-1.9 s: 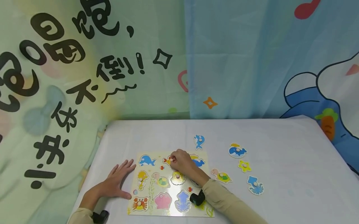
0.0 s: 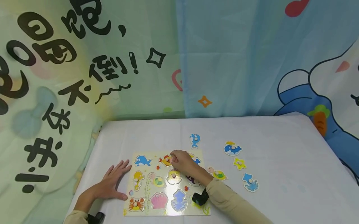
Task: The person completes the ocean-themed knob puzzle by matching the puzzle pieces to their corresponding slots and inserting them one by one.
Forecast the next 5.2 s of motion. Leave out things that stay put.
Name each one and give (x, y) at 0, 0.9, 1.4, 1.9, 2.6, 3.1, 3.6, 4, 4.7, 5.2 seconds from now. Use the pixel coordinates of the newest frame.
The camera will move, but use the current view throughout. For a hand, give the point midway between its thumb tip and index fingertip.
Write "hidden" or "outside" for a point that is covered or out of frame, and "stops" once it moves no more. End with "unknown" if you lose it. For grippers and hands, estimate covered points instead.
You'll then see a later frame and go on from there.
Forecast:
blue whale puzzle piece: (232, 148) (232, 148) (231, 148) (221, 149) (191, 162) stops
right hand: (179, 156) (237, 149) (238, 146) (228, 147) (198, 160) (198, 160) (199, 160) (198, 160) (207, 164) (226, 194)

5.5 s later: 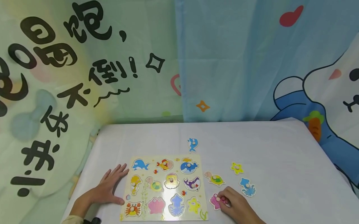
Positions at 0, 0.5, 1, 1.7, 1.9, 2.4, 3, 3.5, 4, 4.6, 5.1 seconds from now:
pink shell puzzle piece: (219, 201) (217, 198) (170, 210) (156, 206) (156, 206) (156, 206) (155, 207) (153, 207) (152, 207) (154, 209) (156, 205)
right hand: (224, 198) (221, 195) (177, 204) (163, 201) (163, 201) (163, 200) (163, 201) (161, 201) (160, 201) (158, 206) (200, 185)

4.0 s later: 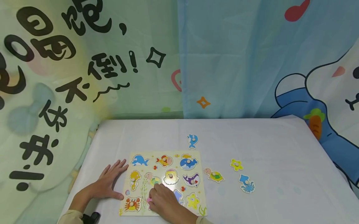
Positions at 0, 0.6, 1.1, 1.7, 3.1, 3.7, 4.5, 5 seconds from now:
yellow starfish puzzle piece: (237, 165) (237, 165) (237, 165) (236, 165) (194, 199) stops
right hand: (159, 197) (157, 202) (200, 181) (241, 163) (201, 195) (200, 200) stops

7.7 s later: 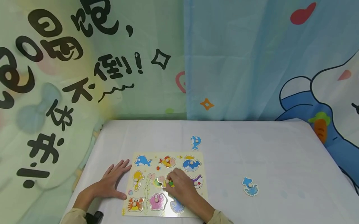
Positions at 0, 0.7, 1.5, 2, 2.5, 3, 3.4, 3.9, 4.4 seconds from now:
green turtle puzzle piece: (167, 183) (156, 180) (155, 180) (154, 181) (153, 180) (153, 180) (154, 181) (157, 182) (157, 182)
right hand: (176, 180) (167, 179) (168, 179) (167, 178) (168, 178) (166, 179) (164, 179) (206, 189) (255, 181)

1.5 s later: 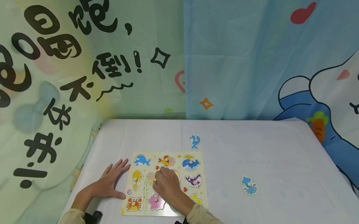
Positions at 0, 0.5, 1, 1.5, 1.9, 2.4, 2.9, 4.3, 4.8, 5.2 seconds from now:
blue squid puzzle piece: (249, 185) (249, 185) (249, 185) (249, 185) (249, 185) (249, 185) (248, 185) (182, 199) (177, 201) (177, 202)
right hand: (167, 178) (166, 178) (167, 177) (165, 179) (163, 179) (205, 188) (254, 180) (193, 195) (184, 196) (187, 195)

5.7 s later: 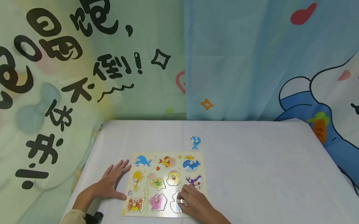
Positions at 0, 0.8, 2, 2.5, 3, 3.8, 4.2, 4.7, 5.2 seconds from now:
blue dolphin puzzle piece: (196, 142) (196, 142) (195, 142) (187, 140) (153, 153) (140, 161) (140, 161) (140, 161) hidden
right hand: (186, 198) (176, 194) (203, 141) (195, 141) (164, 153) (151, 160) stops

